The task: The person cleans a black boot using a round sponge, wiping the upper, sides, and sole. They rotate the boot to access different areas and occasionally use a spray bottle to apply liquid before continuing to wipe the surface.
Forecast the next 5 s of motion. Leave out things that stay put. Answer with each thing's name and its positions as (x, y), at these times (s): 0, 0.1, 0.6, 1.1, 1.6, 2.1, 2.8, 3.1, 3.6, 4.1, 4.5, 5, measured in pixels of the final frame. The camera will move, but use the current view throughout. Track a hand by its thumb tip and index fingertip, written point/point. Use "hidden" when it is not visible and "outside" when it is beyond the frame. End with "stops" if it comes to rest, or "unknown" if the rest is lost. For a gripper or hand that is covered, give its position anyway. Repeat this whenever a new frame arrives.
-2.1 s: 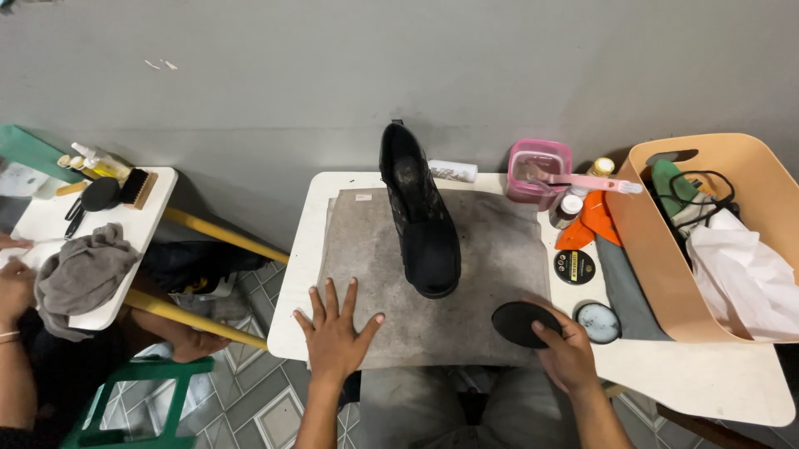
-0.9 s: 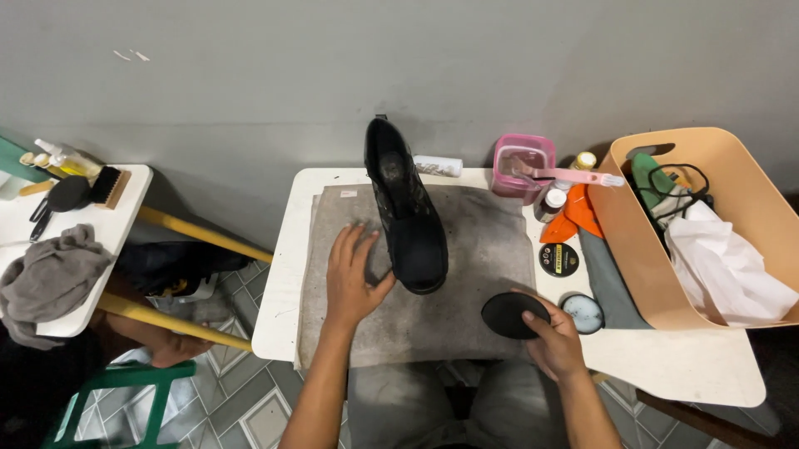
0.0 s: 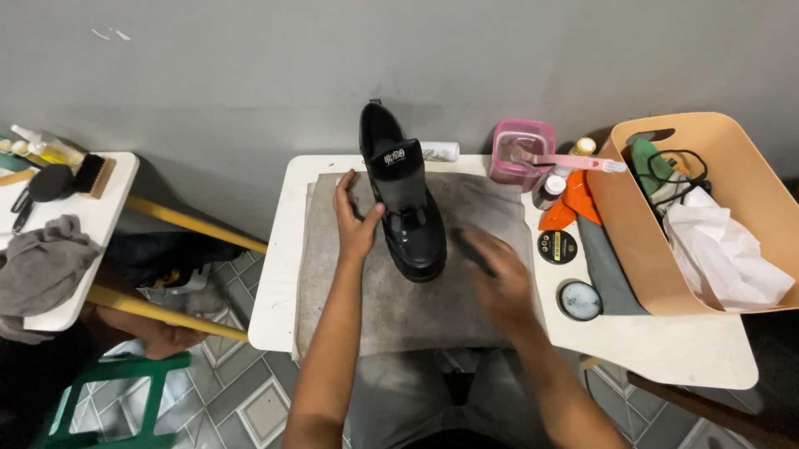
round black sponge: (472, 251) (423, 245) (426, 239) (439, 298) (491, 258) (491, 256) (493, 255) (495, 255) (494, 254) (509, 246) stops
left hand: (385, 201)/(351, 171) (389, 202)/(351, 170) (390, 201)/(356, 171) (388, 202)/(359, 174) (373, 198)/(361, 176) (467, 344)/(445, 322) (461, 345)/(485, 307) (463, 340)/(485, 306) (459, 338)/(488, 308) (461, 322)/(474, 303) (465, 298)/(469, 281) (467, 296)/(470, 280)
right hand: (469, 258)/(466, 235) (426, 254)/(414, 233) (433, 248)/(420, 229) (440, 300)/(424, 283) (503, 253)/(500, 239) (502, 250)/(497, 238) (503, 249)/(496, 239) (503, 249)/(494, 238) (503, 248)/(498, 238) (521, 238)/(518, 224) stops

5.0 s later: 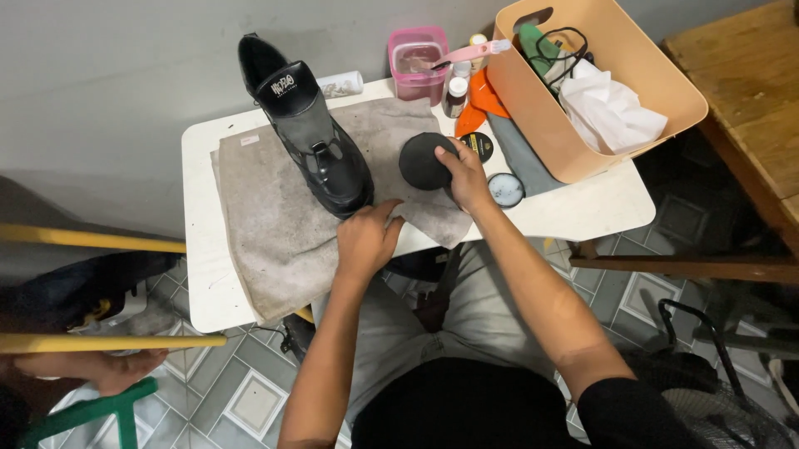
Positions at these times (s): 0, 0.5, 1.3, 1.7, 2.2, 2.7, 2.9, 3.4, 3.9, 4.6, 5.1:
round black sponge: (428, 161) (428, 162) (434, 161) (338, 185) (334, 214) (372, 207) (409, 201) (418, 187) (418, 184) (422, 180) (425, 181)
white spray bottle: (340, 85) (340, 85) (340, 85) (340, 85) (340, 85) (340, 85) (340, 85) (314, 87) (361, 36) (402, 50) (452, 106)
stained grey towel: (335, 202) (335, 200) (353, 196) stops
left hand: (400, 218)/(400, 203) (400, 214)/(400, 201) (440, 327)/(430, 274) (332, 300)/(312, 271) (284, 321)/(256, 305) (340, 221)/(296, 183) (354, 217)/(298, 173) (358, 91)/(355, 72) (365, 51)/(352, 22) (436, 92)/(406, 46) (464, 134)/(454, 94)
right hand: (436, 148)/(429, 139) (434, 149)/(429, 140) (447, 152)/(441, 145) (366, 194)/(328, 184) (351, 223)/(327, 218) (383, 224)/(362, 197) (407, 211)/(395, 187) (423, 193)/(413, 170) (424, 189)/(413, 165) (428, 186)/(418, 164) (427, 183)/(415, 165)

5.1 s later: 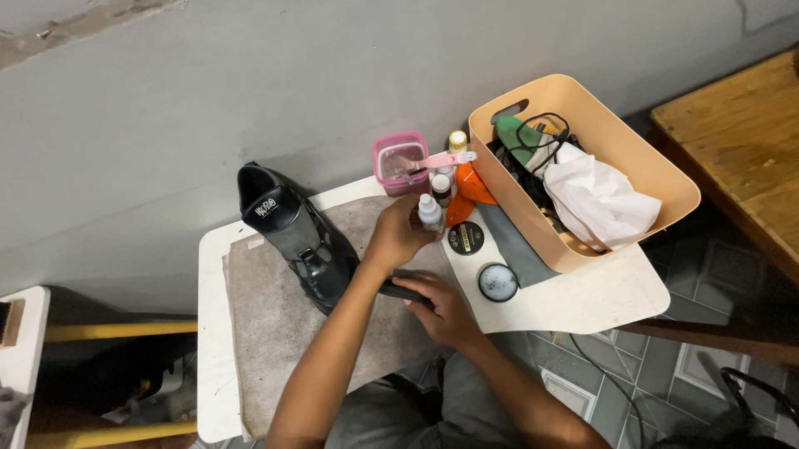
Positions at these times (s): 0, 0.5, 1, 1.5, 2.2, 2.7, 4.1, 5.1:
black boot: (297, 237) (297, 237) (297, 237) (297, 240) (272, 266) stops
round black sponge: (404, 293) (408, 294) (407, 295) (409, 292) (478, 288) (506, 287) stops
left hand: (443, 238)/(431, 201) (455, 229)/(445, 199) (370, 235)/(366, 218) (332, 222)/(231, 220) (255, 281)/(226, 219) (308, 328)/(230, 292) (320, 338)/(268, 308) (335, 327)/(280, 295)
right hand: (407, 295)/(394, 279) (410, 297)/(398, 279) (415, 299)/(404, 282) (417, 297)/(406, 280) (487, 303)/(475, 279) (518, 311)/(496, 286) stops

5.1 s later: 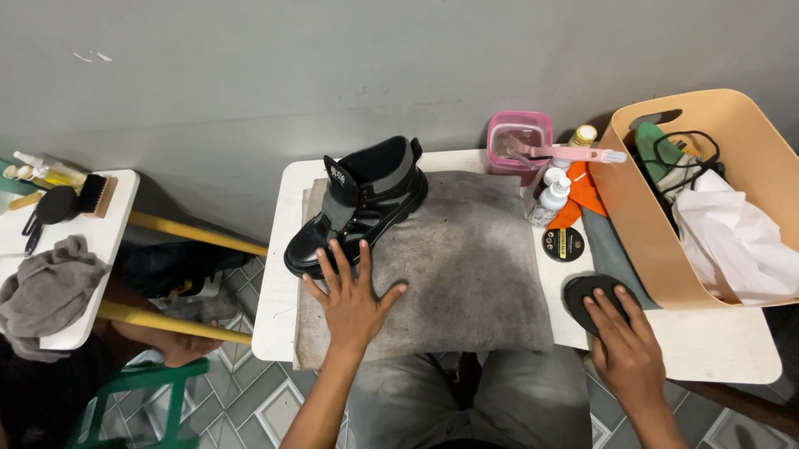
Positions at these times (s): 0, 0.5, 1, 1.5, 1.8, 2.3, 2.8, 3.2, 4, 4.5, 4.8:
black boot: (357, 207) (357, 207) (357, 207) (357, 207) (357, 207) (356, 211) (364, 184) (347, 155) (337, 186) (339, 221) (361, 247)
round black sponge: (594, 302) (596, 302) (596, 303) (596, 303) (597, 302) (596, 303) (599, 305) (599, 305) (597, 306) (607, 307) (626, 313)
left hand: (406, 288)/(363, 242) (407, 288)/(369, 241) (406, 319)/(375, 270) (375, 364)/(347, 319) (323, 305)/(257, 274) (335, 281)/(294, 244) (339, 247)/(283, 225) (316, 186)/(252, 174) (348, 173)/(272, 142) (314, 246)/(262, 183) (346, 301)/(299, 227)
right hand: (601, 324)/(587, 301) (600, 325)/(587, 301) (603, 326)/(588, 301) (605, 328)/(586, 300) (604, 325)/(587, 300) (605, 327)/(589, 302) (603, 327)/(589, 302) (599, 327)/(588, 302) (604, 329)/(587, 303) (622, 332)/(599, 304) (630, 328)/(623, 308)

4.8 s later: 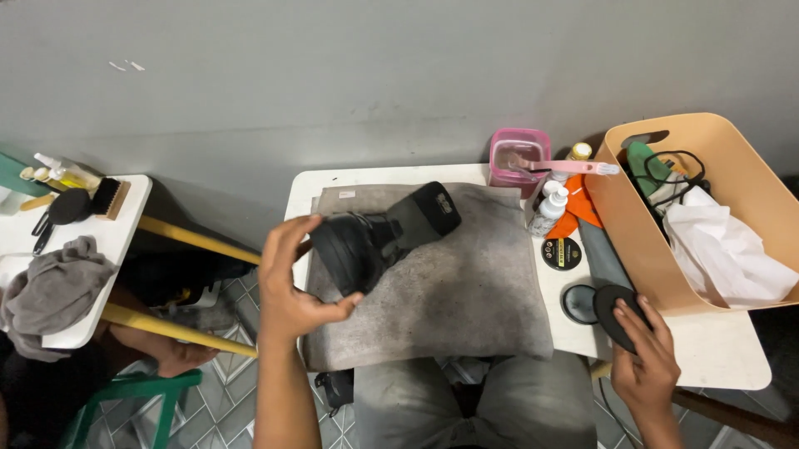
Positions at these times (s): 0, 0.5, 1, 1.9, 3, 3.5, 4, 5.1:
black boot: (375, 242) (381, 247) (335, 289) (401, 241) stops
round black sponge: (621, 317) (545, 325) (523, 324) (527, 299) (450, 326) (465, 333) (439, 327) (425, 311)
left hand: (359, 293)/(318, 222) (379, 311)/(325, 248) (359, 355)/(277, 344) (454, 312)/(409, 300) (429, 322)/(401, 291) (437, 320)/(401, 290) (421, 325)/(403, 289) (412, 331)/(402, 290)
right hand: (625, 332)/(618, 312) (549, 334)/(550, 306) (542, 328)/(533, 306) (530, 312)/(536, 294) (459, 340)/(444, 318) (475, 344)/(459, 314) (453, 331)/(430, 325) (455, 335)/(424, 324)

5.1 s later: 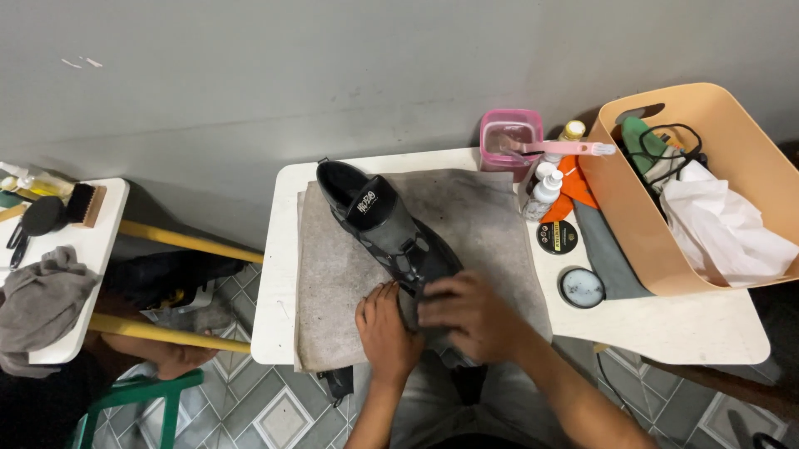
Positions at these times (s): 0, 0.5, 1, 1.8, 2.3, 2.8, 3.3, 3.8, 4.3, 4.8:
round black sponge: (421, 308) (413, 314) (439, 271) (427, 284) (442, 299) (458, 308) (450, 310) (446, 307) (492, 310) (516, 283)
left hand: (410, 327)/(396, 286) (427, 322)/(397, 286) (440, 312)/(396, 286) (437, 312)/(396, 286) (437, 313)/(397, 286) (432, 313)/(396, 286) (430, 316)/(395, 286) (430, 316)/(396, 287) (436, 319)/(395, 286) (353, 249)/(336, 182)
right hand: (454, 330)/(421, 322) (423, 327)/(402, 320) (458, 284)/(436, 265) (445, 297)/(418, 287) (455, 305)/(429, 295) (460, 313)/(439, 300) (467, 319)/(435, 305) (459, 316)/(432, 301) (494, 312)/(478, 301) (528, 288)/(518, 269)

